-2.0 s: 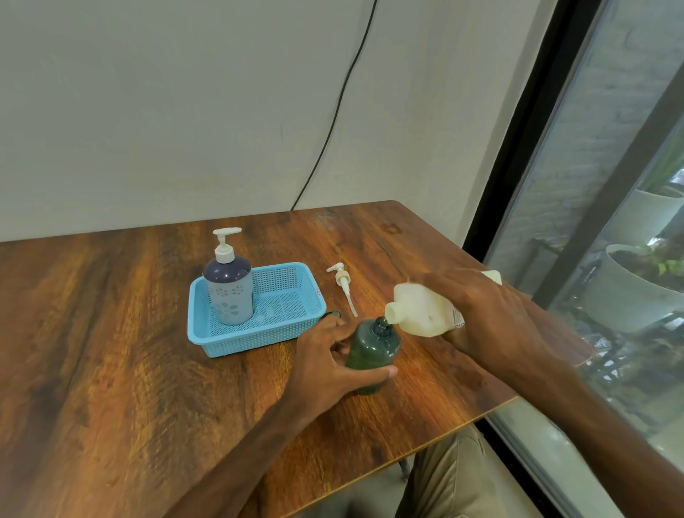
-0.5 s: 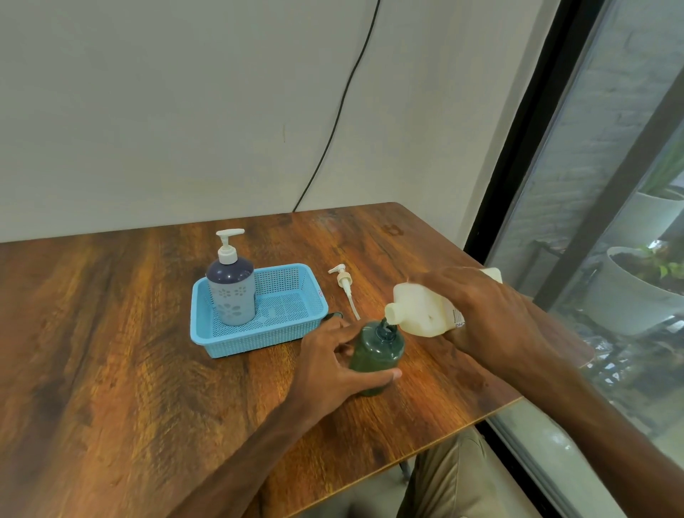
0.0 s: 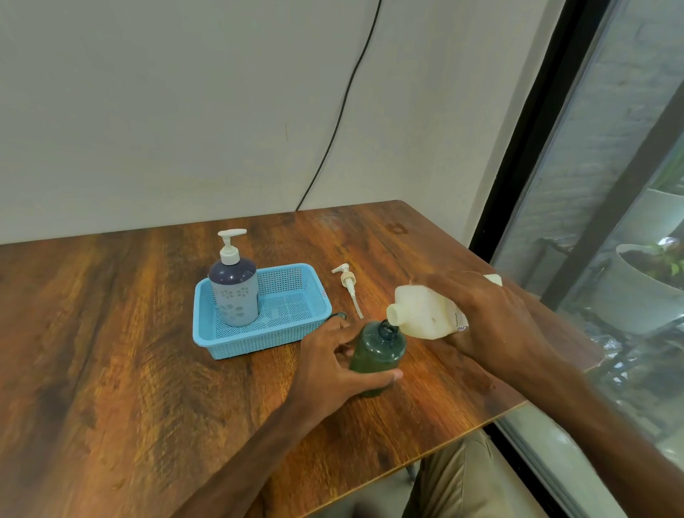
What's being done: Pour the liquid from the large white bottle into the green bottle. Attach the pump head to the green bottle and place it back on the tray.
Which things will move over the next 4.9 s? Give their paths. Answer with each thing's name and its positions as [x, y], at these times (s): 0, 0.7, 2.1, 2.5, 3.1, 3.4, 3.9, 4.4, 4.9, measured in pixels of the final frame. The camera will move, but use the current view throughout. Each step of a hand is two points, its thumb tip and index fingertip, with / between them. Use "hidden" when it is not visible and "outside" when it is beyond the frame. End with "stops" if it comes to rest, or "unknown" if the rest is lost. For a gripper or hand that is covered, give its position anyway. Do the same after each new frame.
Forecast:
dark green pump head: [340, 316] [340, 316] [340, 316] [340, 316] [340, 316] [340, 316] [341, 333] [393, 268] [403, 247]
left hand: [402, 374]/[382, 320] [404, 372]/[383, 321] [404, 372]/[383, 319] [403, 373]/[383, 319] [404, 369]/[380, 320] [399, 387]/[370, 321] [327, 359]/[318, 367] [362, 317]/[362, 303] [404, 369]/[376, 315]
right hand: [435, 335]/[418, 282] [434, 332]/[420, 279] [443, 331]/[419, 281] [430, 333]/[422, 277] [406, 325]/[437, 283] [407, 339]/[451, 294] [424, 365]/[434, 347] [385, 293]/[388, 276] [393, 264]/[397, 241]

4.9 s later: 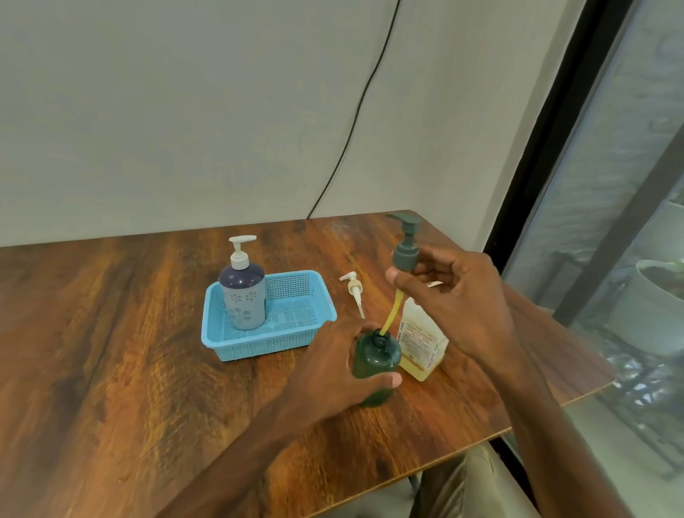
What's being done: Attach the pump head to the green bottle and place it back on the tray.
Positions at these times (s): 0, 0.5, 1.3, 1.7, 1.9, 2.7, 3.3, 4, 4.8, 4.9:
green bottle: [376, 366] [372, 368] [374, 372] [376, 372] [375, 373] [377, 373] [376, 373] [377, 373] [293, 291] [294, 290]
dark green pump head: [405, 257] [381, 321] [383, 331] [383, 330] [382, 332] [383, 330] [383, 330] [383, 331] [294, 255] [296, 254]
left hand: [404, 379]/[379, 324] [401, 376]/[378, 322] [370, 352]/[366, 305] [394, 345]/[383, 310] [383, 353]/[389, 297] [390, 352]/[385, 289] [394, 346]/[384, 314] [382, 353]/[373, 312] [253, 322]/[229, 299] [252, 319]/[223, 297]
right hand: [393, 274]/[398, 252] [374, 344]/[378, 312] [374, 362]/[385, 320] [367, 372]/[382, 328] [369, 371]/[382, 326] [369, 370]/[383, 330] [367, 369]/[383, 329] [355, 377]/[375, 332] [277, 288]/[291, 266] [277, 286]/[293, 263]

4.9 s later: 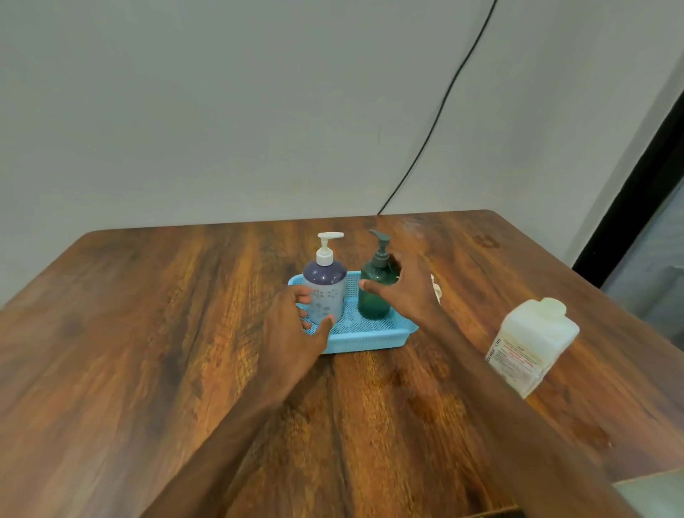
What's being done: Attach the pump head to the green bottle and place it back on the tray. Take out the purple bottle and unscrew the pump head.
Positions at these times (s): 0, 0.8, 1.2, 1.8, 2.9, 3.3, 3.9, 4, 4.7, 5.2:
green bottle: [376, 290] [389, 295] stops
purple bottle with white label: [325, 292] [365, 299] [444, 381] [448, 380] [462, 380] [464, 388] [447, 383] stops
white pump head with long tube: [324, 252] [368, 246] [453, 338] [459, 335] [459, 340] [457, 338] [463, 340] stops
left hand: [333, 317]/[307, 291] [393, 304]/[355, 258] [482, 395]/[435, 333] [458, 340]/[455, 339] [476, 326]/[441, 335] [482, 328]/[463, 340] [460, 352]/[442, 335] [474, 350]/[442, 327] [464, 349]/[453, 322] [463, 346]/[455, 322]
right hand: [360, 285]/[376, 262] [418, 348]/[430, 295] [435, 392]/[453, 336] [431, 398]/[452, 338] [433, 400]/[457, 340] [437, 400]/[458, 334] [429, 401]/[456, 340] [428, 401]/[452, 341] [430, 402]/[454, 340] [431, 403]/[461, 345]

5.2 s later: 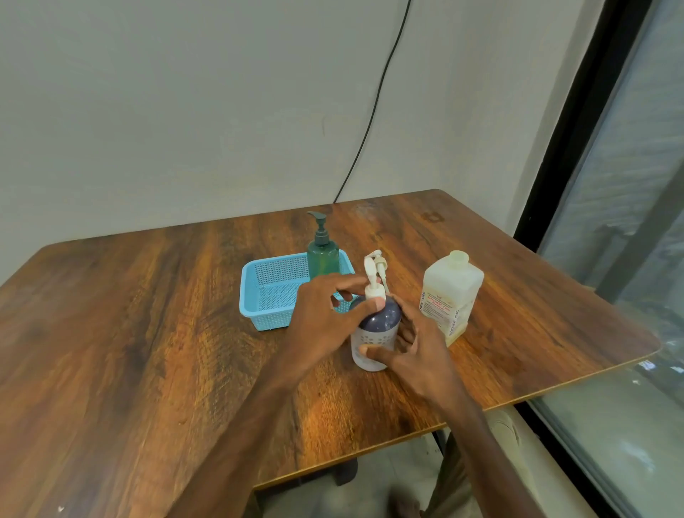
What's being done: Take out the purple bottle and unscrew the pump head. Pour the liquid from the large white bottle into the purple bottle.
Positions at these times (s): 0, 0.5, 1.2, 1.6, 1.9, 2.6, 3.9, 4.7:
large white plastic bottle: [450, 296] [450, 296] [450, 296] [450, 296] [450, 296] [449, 299] [462, 303] [463, 302]
purple bottle with white label: [375, 332] [374, 331] [373, 330] [374, 330] [374, 328] [387, 322] [390, 329] [389, 329]
white pump head with long tube: [374, 288] [310, 196] [316, 341] [317, 332] stops
left hand: [381, 296]/[375, 278] [312, 192]/[310, 181] [325, 347]/[318, 347] [353, 355]/[333, 303] [393, 339]/[372, 285] [414, 334]/[386, 282] [418, 342]/[398, 286] [418, 341]/[397, 285]
right hand: [363, 350]/[383, 298] [366, 352]/[384, 299] [364, 353]/[383, 296] [364, 353]/[384, 297] [370, 354]/[397, 296] [423, 312]/[464, 281] [459, 330]/[472, 281] [468, 329]/[473, 274]

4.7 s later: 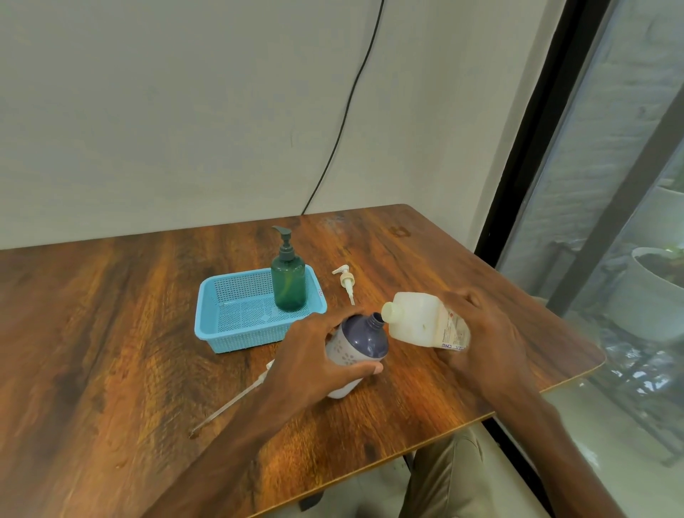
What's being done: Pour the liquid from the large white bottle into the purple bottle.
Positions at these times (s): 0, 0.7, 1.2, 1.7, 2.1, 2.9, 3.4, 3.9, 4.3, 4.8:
large white plastic bottle: [429, 321] [431, 320] [434, 311] [438, 307] [438, 306] [441, 303] stops
purple bottle with white label: [355, 352] [356, 351] [364, 350] stops
left hand: [384, 365]/[363, 305] [385, 364]/[364, 304] [394, 358]/[369, 305] [399, 357]/[373, 300] stops
right hand: [433, 349]/[437, 294] [436, 345]/[437, 291] [445, 336]/[440, 282] [451, 333]/[444, 277] [451, 327]/[443, 275] [458, 327]/[444, 273] [456, 323]/[442, 274] [457, 324]/[441, 272] stops

